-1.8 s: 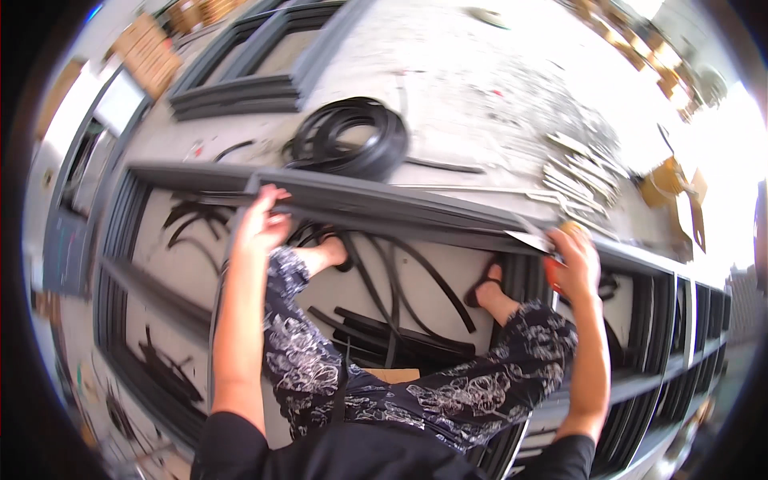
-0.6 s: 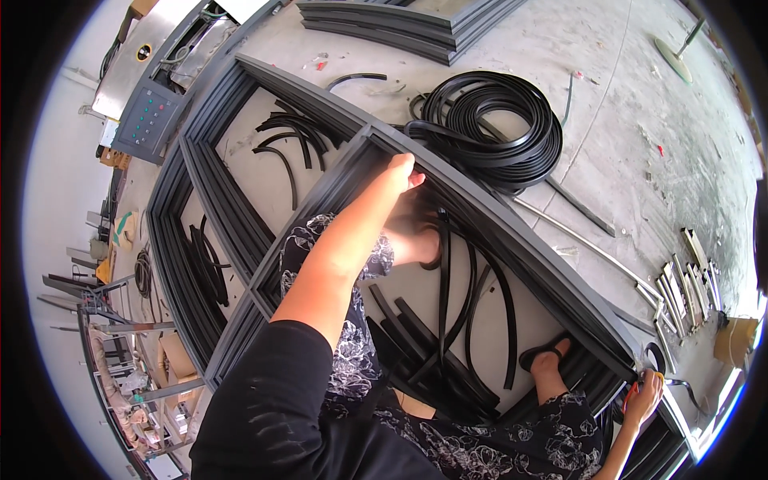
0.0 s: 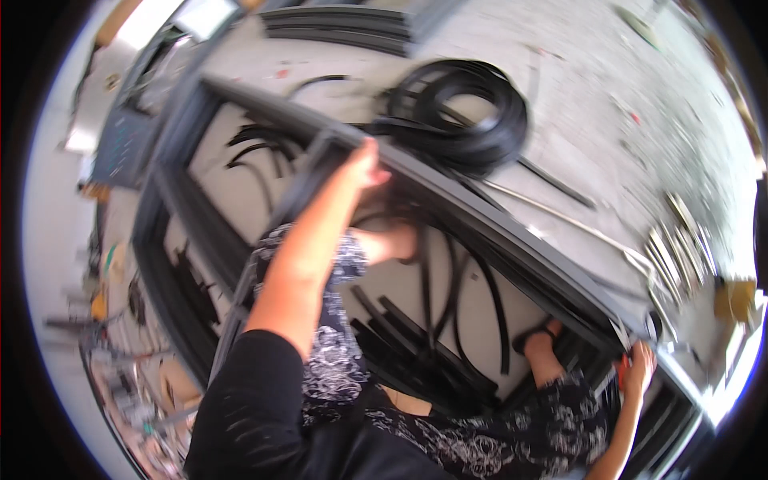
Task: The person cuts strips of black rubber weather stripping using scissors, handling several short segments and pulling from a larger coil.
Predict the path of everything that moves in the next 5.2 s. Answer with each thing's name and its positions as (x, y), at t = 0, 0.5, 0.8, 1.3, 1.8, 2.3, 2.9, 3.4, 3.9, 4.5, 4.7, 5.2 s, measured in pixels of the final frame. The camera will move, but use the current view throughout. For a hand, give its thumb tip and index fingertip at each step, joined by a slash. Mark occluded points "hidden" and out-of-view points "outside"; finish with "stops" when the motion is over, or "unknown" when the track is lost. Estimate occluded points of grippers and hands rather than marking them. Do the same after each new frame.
orange and yellow handled scissors: (625, 355) (637, 343) (630, 328) (630, 325) (627, 323) (608, 351) (460, 393) (485, 385) (442, 416) (442, 407) (443, 408) (449, 415)
long black rubber strip: (504, 240) (522, 255) (518, 251) (521, 250) (513, 252) (572, 305) (438, 395) (460, 378) (484, 363) (488, 359) (493, 359) (507, 361)
left hand: (368, 138)/(376, 152) (341, 133)/(348, 152) (335, 132)/(344, 149) (335, 131)/(344, 149) (337, 133)/(346, 151) (454, 221)/(449, 209) (434, 409)/(454, 395) (435, 385)/(437, 383) (432, 378)/(431, 379) (434, 373)/(432, 376) (433, 374)/(432, 377) (495, 372)/(493, 365)
right hand: (621, 359)/(632, 350) (625, 340)/(640, 334) (625, 326)/(635, 324) (628, 322)/(635, 320) (626, 323)/(633, 320) (595, 360)/(605, 345) (451, 410)/(464, 385) (469, 394)/(495, 382) (424, 422)/(431, 412) (424, 407)/(432, 405) (425, 410)/(436, 409) (431, 422)/(449, 415)

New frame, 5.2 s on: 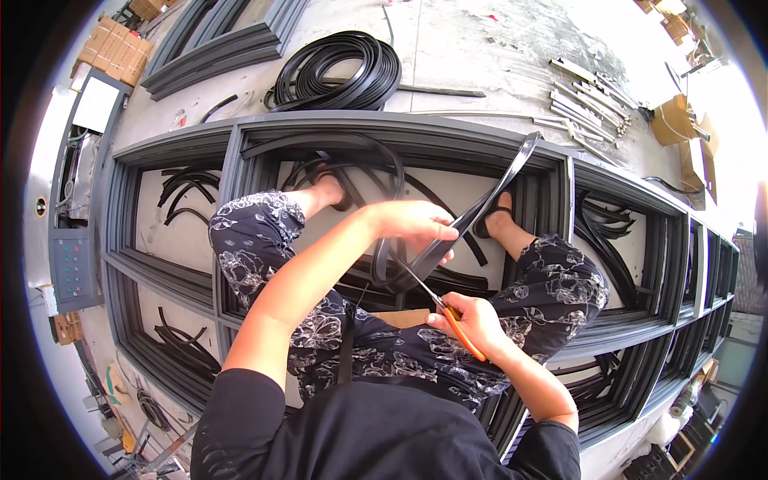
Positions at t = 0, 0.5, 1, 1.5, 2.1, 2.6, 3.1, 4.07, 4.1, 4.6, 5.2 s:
orange and yellow handled scissors: (442, 307) (493, 294) (492, 206) (497, 185) (420, 207) (521, 162) (581, 178) (573, 170) (573, 170) (575, 183) (581, 171)
long black rubber strip: (462, 224) (448, 171) (427, 227) (363, 133) (338, 188) (343, 130) (414, 143) (402, 145) (402, 145) (404, 150) (435, 153)
left hand: (454, 235)/(455, 239) (426, 203)/(429, 187) (368, 259)/(393, 274) (253, 160)/(298, 144) (232, 155)/(254, 134) (200, 129)/(209, 126) (290, 135)/(293, 140) (278, 140)/(287, 143) (278, 139)/(287, 143) (280, 142)/(285, 143) (254, 150)/(260, 153)
right hand: (427, 320)/(443, 310) (471, 299)/(486, 291) (473, 211)/(496, 187) (466, 183)/(484, 163) (407, 228)/(416, 197) (524, 174)/(524, 157) (576, 193)/(582, 175) (569, 188)/(574, 171) (569, 188)/(573, 171) (576, 194)/(578, 177) (579, 176)/(584, 166)

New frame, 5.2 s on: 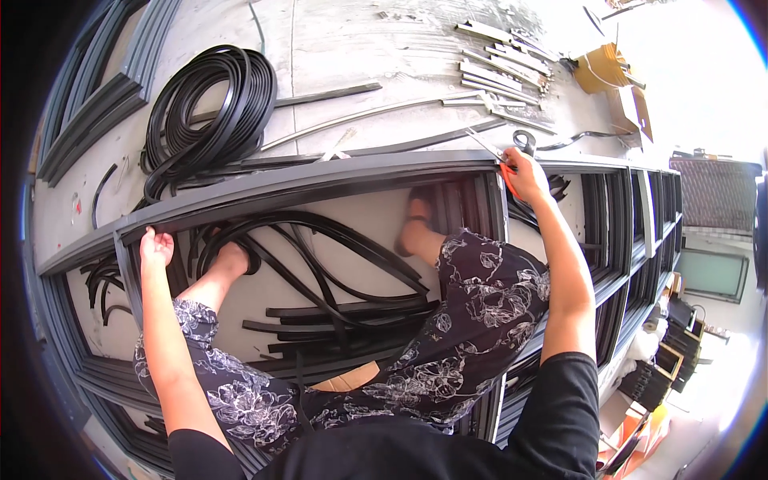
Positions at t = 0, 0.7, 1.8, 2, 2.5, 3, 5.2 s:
orange and yellow handled scissors: (503, 162) (498, 156) (333, 351) (320, 356) (371, 321) (349, 370) (406, 243)
long black rubber strip: (326, 184) (324, 183) (307, 371) (306, 370) (332, 328) (336, 300) (236, 400)
left hand: (148, 225)/(155, 225) (143, 227)/(152, 228) (275, 316)/(282, 300) (317, 380)/(325, 359) (309, 351)/(310, 346) (302, 340)/(304, 337) unknown
right hand: (502, 168)/(506, 156) (498, 159)/(501, 151) (335, 376)/(321, 349) (330, 374)/(315, 351) (363, 345)/(367, 319) (335, 387)/(338, 368) (401, 253)/(410, 237)

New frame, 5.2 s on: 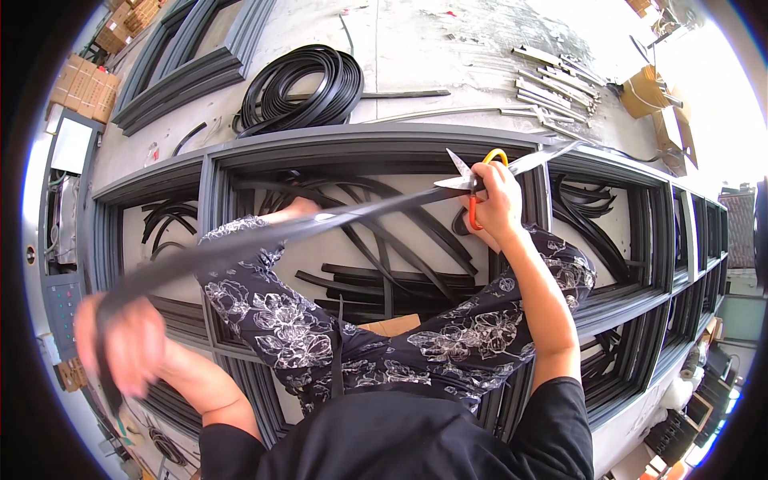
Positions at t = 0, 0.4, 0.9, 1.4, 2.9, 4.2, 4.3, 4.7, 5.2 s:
orange and yellow handled scissors: (473, 182) (500, 189) (518, 174) (515, 158) (552, 155) (551, 151) (549, 150) (553, 150) (556, 150)
long black rubber strip: (312, 224) (342, 201) (361, 174) (354, 151) (399, 154) (402, 154) (403, 154) (408, 151) (394, 149)
left hand: (92, 334)/(106, 351) (186, 201)/(197, 183) (238, 156)/(241, 164) (237, 159)/(242, 166) (205, 177)/(217, 178) (201, 176)/(215, 179) (201, 176)/(214, 179) (204, 172)/(218, 175) (215, 166)/(228, 170)
right hand: (468, 195)/(476, 174) (507, 196)/(504, 180) (529, 179)/(520, 165) (517, 166)/(514, 149) (552, 157)/(554, 150) stops

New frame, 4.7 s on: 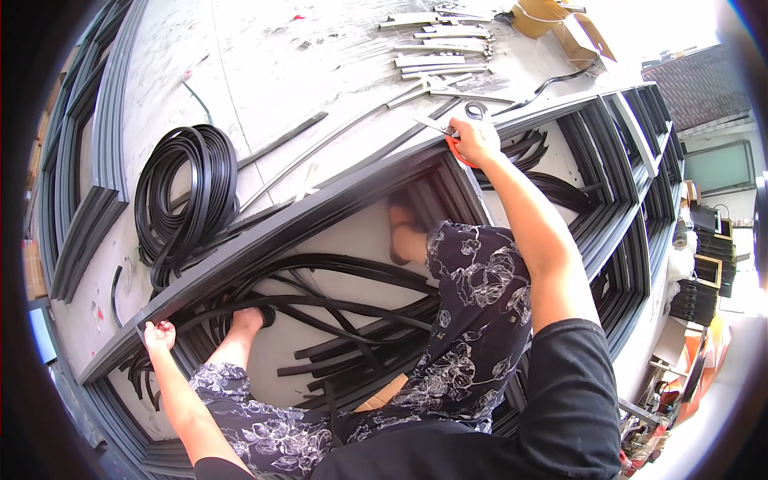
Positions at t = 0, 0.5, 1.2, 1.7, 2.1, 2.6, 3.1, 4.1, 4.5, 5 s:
orange and yellow handled scissors: (450, 134) (452, 136) (330, 355) (346, 340) (381, 385) (373, 380) (378, 380) (384, 333) (414, 213) (443, 179)
long black rubber strip: (298, 218) (282, 229) (354, 344) (329, 344) (327, 323) (329, 321) (334, 318) (338, 466) (213, 396) (261, 280)
left hand: (145, 323)/(157, 319) (150, 315)/(161, 312) (342, 364)/(349, 352) (328, 367)/(339, 370) (320, 375)/(333, 378) (323, 374)/(335, 376) (306, 353)/(316, 336) outside unknown
right hand: (450, 138)/(450, 128) (449, 141)/(451, 130) (346, 367)/(333, 347) (349, 366)/(345, 342) (377, 403)/(378, 387) (363, 397)/(369, 383) (369, 398)/(383, 379) (389, 347)/(384, 323) (431, 220)/(418, 206) (450, 179)/(439, 170)

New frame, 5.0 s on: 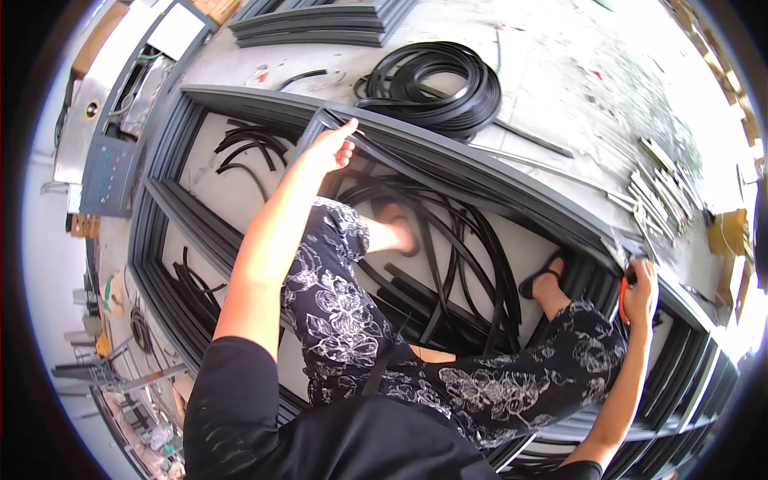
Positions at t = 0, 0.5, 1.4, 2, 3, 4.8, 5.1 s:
orange and yellow handled scissors: (626, 274) (621, 251) (629, 257) (625, 253) (630, 261) (629, 250) (632, 274)
long black rubber strip: (480, 202) (469, 159) (474, 172) (471, 169) (503, 196) (501, 188) (505, 192)
left hand: (352, 122)/(350, 139) (329, 124)/(331, 132) (341, 123)/(342, 124) (335, 128)/(340, 127) (302, 127)/(311, 126) (302, 125)/(310, 124) (341, 122)/(333, 126)
right hand: (629, 278)/(631, 266) (618, 256)/(624, 239) (628, 264)/(634, 246) (625, 258)/(631, 240) (632, 266)/(636, 259) (629, 256)/(631, 251) (626, 276)/(634, 272)

